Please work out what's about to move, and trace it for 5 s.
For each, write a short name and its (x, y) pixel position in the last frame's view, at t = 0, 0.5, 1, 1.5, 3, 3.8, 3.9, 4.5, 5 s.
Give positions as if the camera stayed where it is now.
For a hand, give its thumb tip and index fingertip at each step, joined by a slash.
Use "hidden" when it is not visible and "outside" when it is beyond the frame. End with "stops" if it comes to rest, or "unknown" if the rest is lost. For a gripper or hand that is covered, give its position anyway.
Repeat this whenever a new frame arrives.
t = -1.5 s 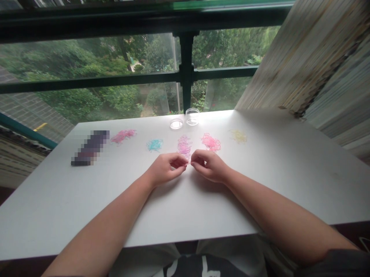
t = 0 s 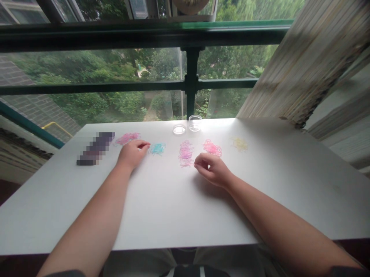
small pink rubber band: (195, 165) (194, 165) (189, 167) (188, 166) (188, 166) (188, 166) (188, 166) (215, 148) (216, 149)
left hand: (150, 147)/(151, 147) (137, 144)/(142, 138) (185, 170)/(187, 169) (182, 168)/(184, 168) (183, 167)/(185, 167) (183, 167)/(185, 167) (183, 167)/(185, 167) (178, 164)/(179, 164) (173, 159)/(174, 159)
right hand: (198, 167)/(198, 169) (197, 167)/(197, 169) (194, 169)/(193, 170) (194, 170)/(194, 169) (195, 170)/(194, 172) (194, 170)/(194, 169) (193, 170)/(193, 169) (217, 150)/(215, 151) (219, 149)/(216, 150)

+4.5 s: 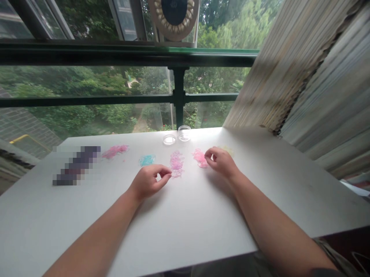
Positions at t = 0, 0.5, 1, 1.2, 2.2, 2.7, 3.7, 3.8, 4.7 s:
left hand: (169, 176)/(171, 176) (164, 171)/(165, 171) (165, 171)/(165, 171) (164, 171)/(165, 171) (164, 172)/(166, 172) (164, 172)/(166, 173) (165, 172)/(166, 173) (165, 172)/(166, 173) (119, 164)/(121, 161)
right hand: (208, 159)/(206, 160) (209, 158)/(206, 159) (208, 156)/(205, 156) (208, 156)/(205, 157) (214, 157)/(204, 153) (213, 157)/(203, 148) (213, 156)/(206, 141) (213, 155)/(207, 141) (186, 186)/(192, 190)

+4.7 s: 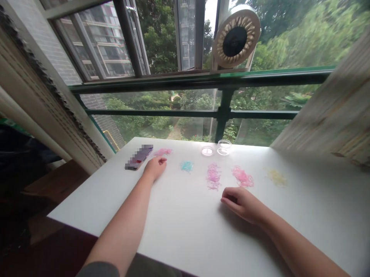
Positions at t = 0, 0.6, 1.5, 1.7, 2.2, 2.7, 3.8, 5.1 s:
small pink rubber band: hidden hidden (169, 160) (176, 158) (221, 183) (222, 189) stops
left hand: (164, 163)/(165, 160) (169, 161)/(169, 160) (169, 160)/(168, 161) (177, 158)/(176, 158) (221, 185)/(217, 182) (222, 192)/(217, 188) (221, 192)/(221, 188) (220, 193)/(221, 194)
right hand: (223, 200)/(229, 206) (222, 201)/(226, 206) (221, 202)/(222, 204) (222, 202)/(222, 203) (226, 191)/(224, 186) (226, 192)/(224, 193) (224, 191)/(227, 193) (230, 197)/(231, 197)

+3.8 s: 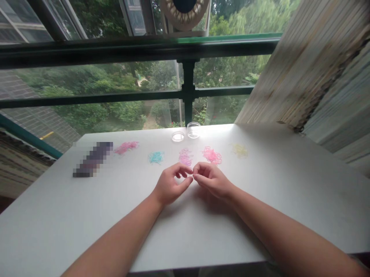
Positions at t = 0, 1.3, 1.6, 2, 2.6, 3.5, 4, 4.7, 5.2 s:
small pink rubber band: (193, 175) (194, 177) (195, 180) (196, 180) (194, 176) (194, 174) (194, 174) (199, 171) (217, 156)
left hand: (192, 178)/(192, 174) (191, 179)/(192, 179) (194, 181)/(194, 184) (197, 186)/(194, 186) (193, 177)/(194, 181) (192, 175)/(192, 178) (189, 173)/(188, 178) stops
right hand: (193, 177)/(197, 178) (200, 181)/(200, 181) (200, 181)/(201, 181) (199, 181)/(201, 181) (198, 181)/(198, 178) (197, 177)/(197, 177) (197, 176)/(197, 176) (204, 172)/(201, 174) (220, 156)/(218, 157)

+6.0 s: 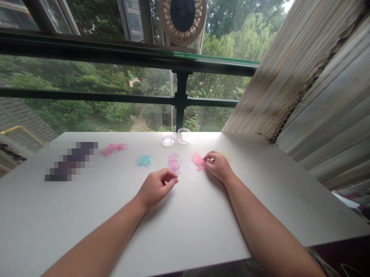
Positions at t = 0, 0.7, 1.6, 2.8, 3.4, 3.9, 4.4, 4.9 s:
left hand: (176, 180)/(177, 180) (176, 181)/(177, 181) (177, 181)/(177, 182) (178, 182)/(177, 181) (201, 177)/(205, 167) (202, 174)/(202, 167) (201, 165)/(198, 158) (202, 159)/(202, 156)
right hand: (207, 162)/(203, 162) (207, 160)/(203, 159) (205, 160)/(202, 159) (204, 160)/(197, 160) (202, 161)/(200, 160) (202, 159)/(202, 153) (202, 155)/(204, 151) (201, 155)/(203, 151)

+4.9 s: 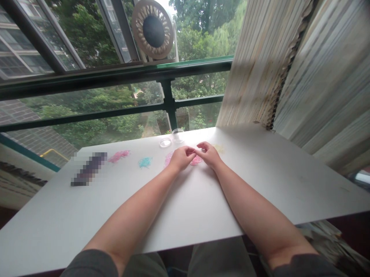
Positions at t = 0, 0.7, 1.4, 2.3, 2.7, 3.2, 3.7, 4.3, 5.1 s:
left hand: (196, 155)/(196, 152) (195, 155)/(195, 153) (190, 158)/(192, 155) (192, 157)/(196, 155) (193, 156)/(194, 154) (193, 156)/(194, 154) (195, 156)/(196, 156) (193, 156)/(194, 155) (185, 152)/(187, 151)
right hand: (195, 151)/(197, 148) (196, 146)/(198, 145) (203, 142)/(200, 145) (202, 147)/(199, 147) (199, 151)/(196, 151) (197, 155)/(195, 154) (198, 152)/(195, 151) (197, 153)/(195, 152) (196, 154)/(193, 155)

